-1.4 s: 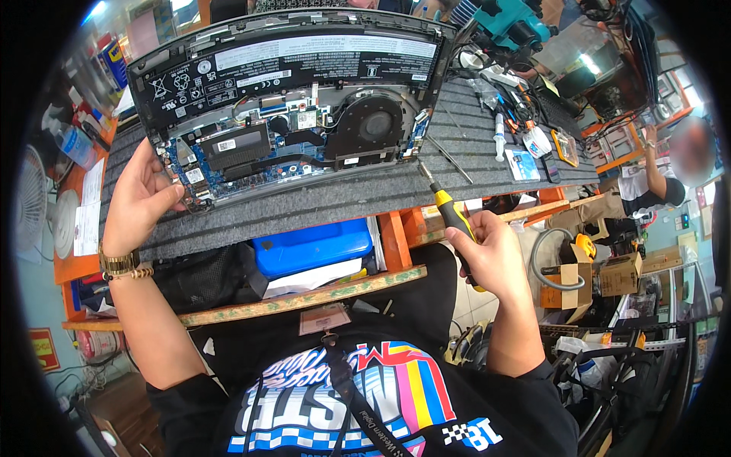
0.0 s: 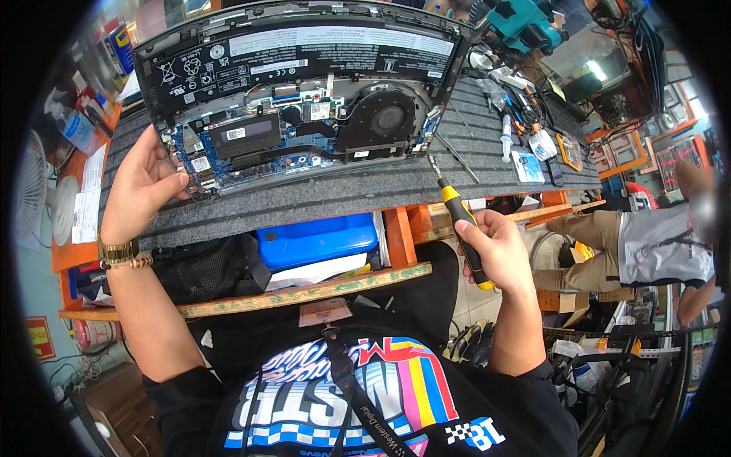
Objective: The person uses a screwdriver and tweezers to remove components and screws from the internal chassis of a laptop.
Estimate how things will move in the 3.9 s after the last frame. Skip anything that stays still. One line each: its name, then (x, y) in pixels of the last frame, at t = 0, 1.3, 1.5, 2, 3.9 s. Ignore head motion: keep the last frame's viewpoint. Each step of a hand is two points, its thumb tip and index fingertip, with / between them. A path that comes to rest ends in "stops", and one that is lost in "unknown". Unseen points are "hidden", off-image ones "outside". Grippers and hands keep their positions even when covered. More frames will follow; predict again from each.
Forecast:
yellow and black screwdriver: (460, 218) (462, 220) (460, 222) (455, 227) (447, 225)

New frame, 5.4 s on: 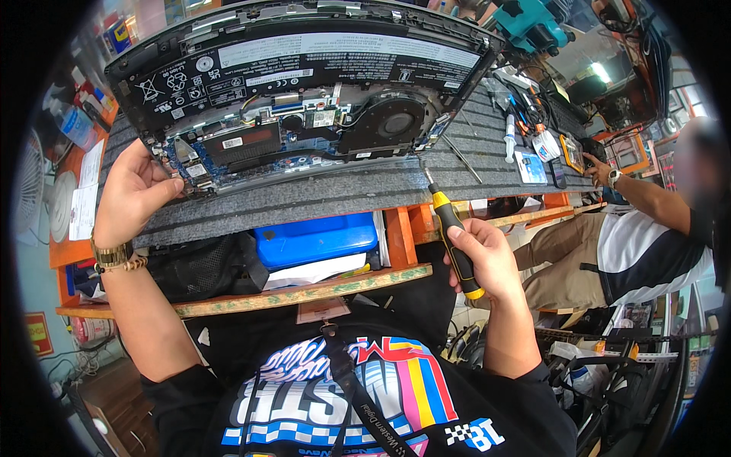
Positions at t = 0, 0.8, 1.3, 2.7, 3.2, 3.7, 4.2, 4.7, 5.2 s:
opened laptop with exposed internals: (299, 97) (300, 98) (297, 100) (327, 145) (327, 147) (327, 140) (324, 133) (321, 124) (312, 119)
yellow and black screwdriver: (451, 226) (452, 230) (457, 229) (494, 169) stops
left hand: (175, 180)/(181, 136) (175, 183)/(182, 138) (175, 186)/(180, 142) (146, 243)/(130, 197) (145, 248)/(130, 200) (146, 243)/(131, 196) (149, 234)/(137, 190) (150, 228)/(140, 182) (149, 225)/(140, 179)
right hand: (452, 227)/(453, 242) (454, 232)/(455, 242) (463, 238)/(464, 242) (433, 160)/(433, 155) (434, 161)/(434, 158) (435, 160)/(434, 160) (435, 158)/(432, 157) stops

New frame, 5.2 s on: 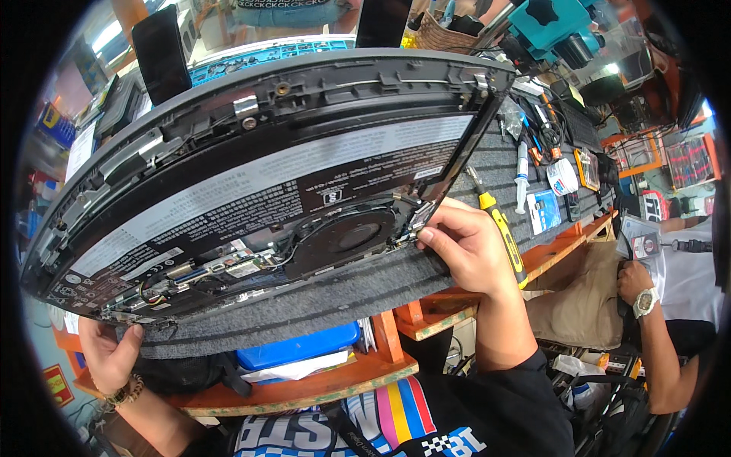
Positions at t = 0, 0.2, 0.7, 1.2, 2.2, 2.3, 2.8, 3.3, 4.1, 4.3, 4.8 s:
opened laptop with exposed internals: (263, 206) (256, 198) (247, 198) (233, 190) (219, 209) (219, 211) (241, 248) (217, 244) (235, 259) (233, 251) (227, 219)
yellow and black screwdriver: (500, 228) (500, 228) (500, 228) (500, 228) (500, 228) (500, 228) (500, 228) (500, 228) (501, 227) (493, 211) (489, 327)
left hand: (132, 331)/(110, 286) (130, 329)/(108, 284) (125, 316)/(96, 262) (121, 303)/(95, 242) (105, 290)/(85, 223) (91, 293)/(68, 224) unknown
right hand: (424, 232)/(417, 226) (423, 231)/(417, 226) (420, 226)/(415, 221) (417, 232)/(417, 223) (403, 264)/(397, 218) (403, 267)/(398, 220) (395, 268)/(389, 227) (399, 264)/(400, 235) (491, 216)/(513, 197) (479, 218)/(501, 204) (481, 344)/(496, 330)

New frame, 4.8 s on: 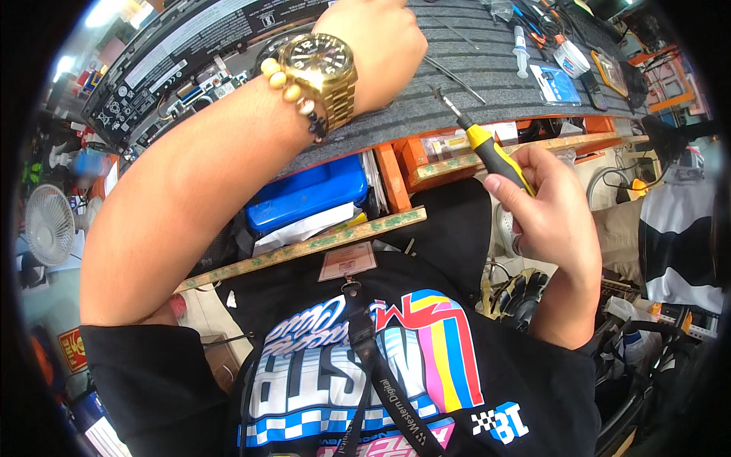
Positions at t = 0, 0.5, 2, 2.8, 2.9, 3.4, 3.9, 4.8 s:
yellow and black screwdriver: (498, 162) (455, 170) (441, 176) (437, 176) (439, 176) (439, 174) stops
left hand: (393, 57)/(385, 49) (399, 45)/(390, 44) (404, 46)/(392, 44) (395, 47)/(387, 41) (396, 46)/(389, 40) (387, 47)/(379, 41) (383, 47)/(375, 38) (372, 73)/(375, 43)
right hand: (490, 180)/(513, 179) (445, 186)/(476, 190) (427, 167)/(447, 189) stops

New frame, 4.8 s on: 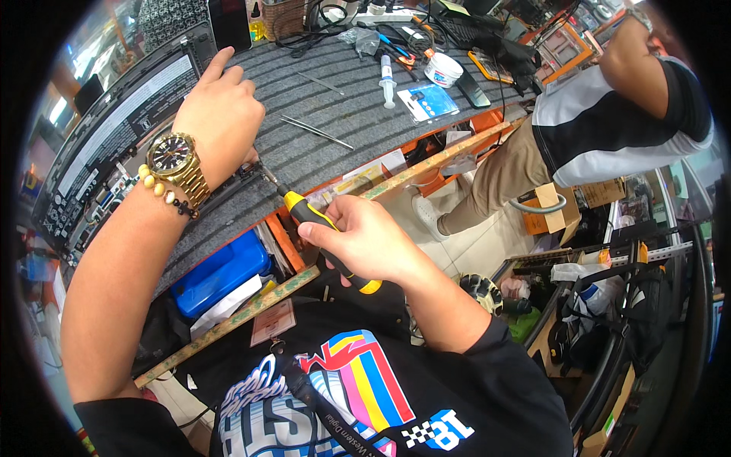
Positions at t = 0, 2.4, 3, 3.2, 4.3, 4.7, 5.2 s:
left hand: (245, 152)/(243, 121) (254, 122)/(249, 118) (255, 122)/(250, 117) (253, 121)/(247, 117) (252, 120)/(247, 114) (253, 120)/(247, 116) (246, 136)/(243, 118)
right hand: (306, 228)/(333, 246) (303, 219)/(328, 239) (303, 220)/(330, 245) (303, 220)/(328, 244) (303, 218)/(328, 243) (298, 218)/(323, 236) (297, 219)/(320, 234)

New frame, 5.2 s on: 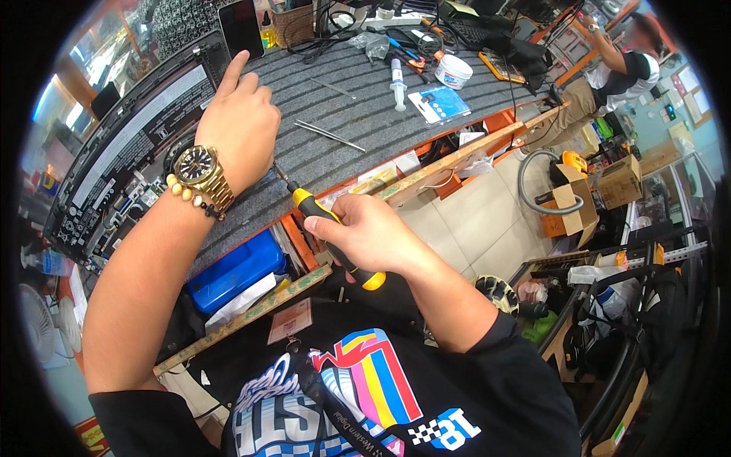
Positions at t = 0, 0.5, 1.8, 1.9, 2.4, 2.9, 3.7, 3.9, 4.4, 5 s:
opened laptop with exposed internals: (143, 166) (141, 161) (153, 150) (147, 151) (162, 150) (167, 144) (165, 140) (165, 140) (167, 135) (166, 143)
yellow and black screwdriver: (326, 226) (347, 225) (377, 111) stops
metal tweezers: (330, 136) (330, 136) (330, 136) (324, 129) (326, 130) (332, 131) (328, 136) (330, 144) (307, 173) (307, 168)
left hand: (260, 142)/(257, 125) (257, 147)/(254, 126) (256, 178)/(253, 151) (260, 178)/(260, 151) (260, 178)/(255, 156) (254, 181)/(254, 155) (255, 176)/(250, 154) (255, 177)/(249, 155) (254, 181)/(252, 157) (250, 188)/(252, 162)
right hand: (310, 222)/(333, 236) (334, 225)/(352, 232) (317, 150)/(328, 133) (324, 147)/(331, 128) (332, 136)/(336, 134) (334, 143)/(332, 133) (336, 146)/(333, 139) (335, 153)/(337, 146) (323, 189)/(326, 180) (325, 194)/(330, 184)

